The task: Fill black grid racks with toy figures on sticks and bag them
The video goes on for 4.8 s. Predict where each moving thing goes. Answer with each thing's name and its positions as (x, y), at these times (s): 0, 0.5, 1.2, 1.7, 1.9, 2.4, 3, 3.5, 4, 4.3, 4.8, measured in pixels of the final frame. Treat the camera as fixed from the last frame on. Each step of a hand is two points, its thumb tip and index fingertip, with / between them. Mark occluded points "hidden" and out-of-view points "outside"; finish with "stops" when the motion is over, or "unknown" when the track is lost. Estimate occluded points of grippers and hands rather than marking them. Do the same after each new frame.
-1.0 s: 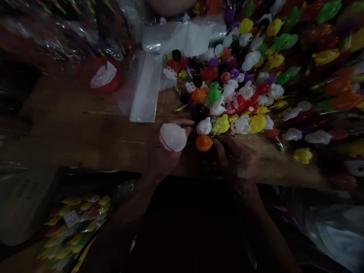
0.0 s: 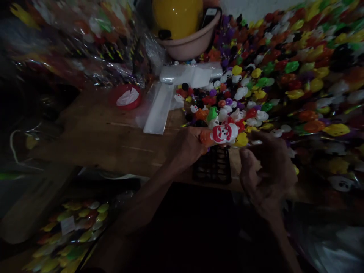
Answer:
Santa figure on a stick: (224, 134) (316, 143) (245, 165) (235, 156) (225, 154) (213, 153) (217, 151) stops
white bunny with orange collar: (256, 141) (256, 141) (256, 141) (256, 141) (256, 141) (256, 141) (256, 141) (266, 140) (244, 188) (251, 187) (239, 185)
left hand: (215, 141)/(211, 147) (217, 139)/(216, 138) (215, 139)/(211, 139) (215, 139)/(211, 141) (213, 139)/(211, 141) (211, 139)/(208, 141) (224, 151)/(229, 130) (227, 147)/(226, 127) (250, 192)/(257, 174) (241, 181)/(246, 171) (229, 176)/(236, 169)
right hand: (234, 151)/(243, 131) (288, 149)/(296, 125) (258, 177)/(258, 177) (213, 159)/(212, 158) (211, 158)/(210, 156) (207, 156)/(205, 158) (239, 162)/(235, 155) (263, 157)/(258, 154) (244, 194)/(234, 182) (277, 133)/(269, 130) unknown

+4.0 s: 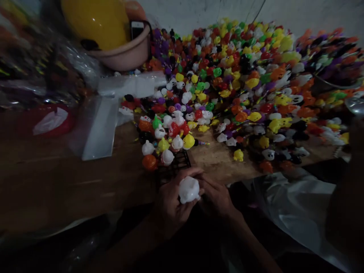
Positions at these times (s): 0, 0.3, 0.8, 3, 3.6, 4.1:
white bunny with orange collar: (189, 190) (202, 184) (197, 184) (171, 214) (172, 186) (241, 160)
red figure with purple collar: hidden hidden hidden (194, 157) (178, 151) (176, 158)
left hand: (198, 190)/(200, 171) (196, 179)/(198, 169) (190, 177)/(195, 168) (168, 189)/(176, 182) (177, 204)/(183, 198) (188, 196)/(190, 186)
right hand: (193, 194)/(184, 185) (217, 127)/(212, 125) unknown

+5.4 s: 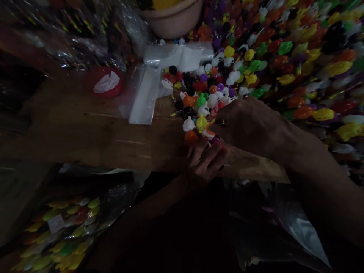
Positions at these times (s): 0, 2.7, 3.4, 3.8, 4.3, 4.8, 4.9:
green figure with black collar: hidden hidden hidden hidden (249, 125) (220, 149) (221, 148)
left hand: (218, 159)/(229, 151) (207, 154)/(215, 146) (229, 141)/(244, 118) (222, 130)/(233, 117) (215, 125)/(218, 110) (205, 157)/(202, 154) (202, 157)/(202, 152)
right hand: (210, 124)/(216, 121) (209, 134)/(212, 142) (260, 117)/(252, 115) (257, 115)/(253, 108) (271, 127)/(265, 124) (239, 156)/(237, 150) (236, 156)/(232, 150)

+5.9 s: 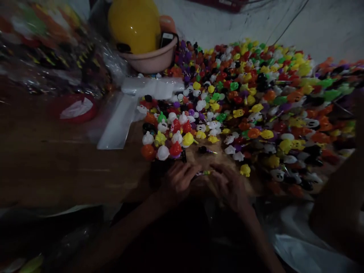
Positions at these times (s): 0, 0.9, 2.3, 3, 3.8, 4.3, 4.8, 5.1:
green figure with black collar: (192, 175) (185, 173) (173, 187) (177, 186) (143, 162) (162, 139) (178, 136) (181, 136)
white ghost with yellow collar: (201, 128) (201, 128) (199, 162) (199, 145) (184, 151) stops
left hand: (200, 177)/(201, 167) (191, 170)/(193, 166) (186, 184)/(182, 185) (182, 185)/(185, 181) (159, 157)/(163, 144) (175, 138)/(173, 131) (183, 135)/(184, 127) (182, 136)/(186, 130)
right hand: (213, 169)/(208, 165) (209, 126)/(206, 124) (190, 181)/(185, 177) (187, 157)/(186, 154) (190, 151)/(188, 151) (182, 148)/(179, 151) (183, 143)/(180, 147) (192, 149)/(189, 155)

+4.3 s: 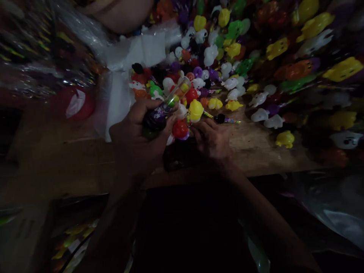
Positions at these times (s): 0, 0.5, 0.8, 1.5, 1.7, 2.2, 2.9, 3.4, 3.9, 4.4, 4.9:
green figure with black collar: (155, 123) (179, 112) (184, 112) (176, 148) (193, 169) (200, 166) (195, 175) (194, 172) (196, 174) (188, 172) (213, 159)
white ghost with purple collar: (260, 115) (260, 115) (260, 115) (260, 115) (260, 115) (218, 119) (227, 123) (214, 124) (198, 125) stops
left hand: (173, 117)/(168, 107) (186, 110)/(186, 97) (185, 111)/(189, 102) (193, 139)/(191, 114) (195, 167)/(198, 158) (198, 164)/(205, 158) (196, 172)/(201, 165) (190, 171)/(199, 163) (190, 171)/(200, 165) (195, 169)/(197, 160) (223, 157)/(223, 151)
right hand: (191, 127)/(189, 130) (190, 120)/(188, 126) (204, 126)/(201, 134) (284, 109)/(275, 111) (271, 104)/(267, 107) (218, 137)/(215, 136) (210, 141)/(209, 138) (197, 133)/(198, 133) (192, 134)/(193, 135) (203, 136)/(202, 132) (321, 80)/(309, 75)

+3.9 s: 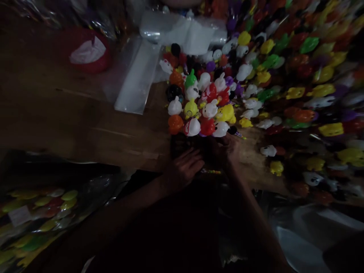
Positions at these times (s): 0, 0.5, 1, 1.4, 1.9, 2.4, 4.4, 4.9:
green figure with black collar: (199, 171) (201, 168) (220, 164) (217, 164) (208, 165) (181, 170) (145, 177) (162, 165)
orange pumpkin with purple collar: hidden hidden hidden hidden (279, 129) (221, 149) (232, 138) (222, 139)
left hand: (195, 167)/(205, 164) (210, 167)/(212, 160) (230, 165)/(230, 159) (225, 166)/(226, 159) (226, 168)/(219, 161) (201, 176)/(195, 168) (153, 160)/(161, 159) (174, 170)/(180, 158)
right hand: (208, 135)/(207, 135) (220, 141)/(217, 136) (324, 133)/(317, 125) (308, 127)/(305, 110) (267, 141)/(271, 135) (212, 168)/(221, 159) (219, 154)/(220, 157) (200, 168)/(194, 151)

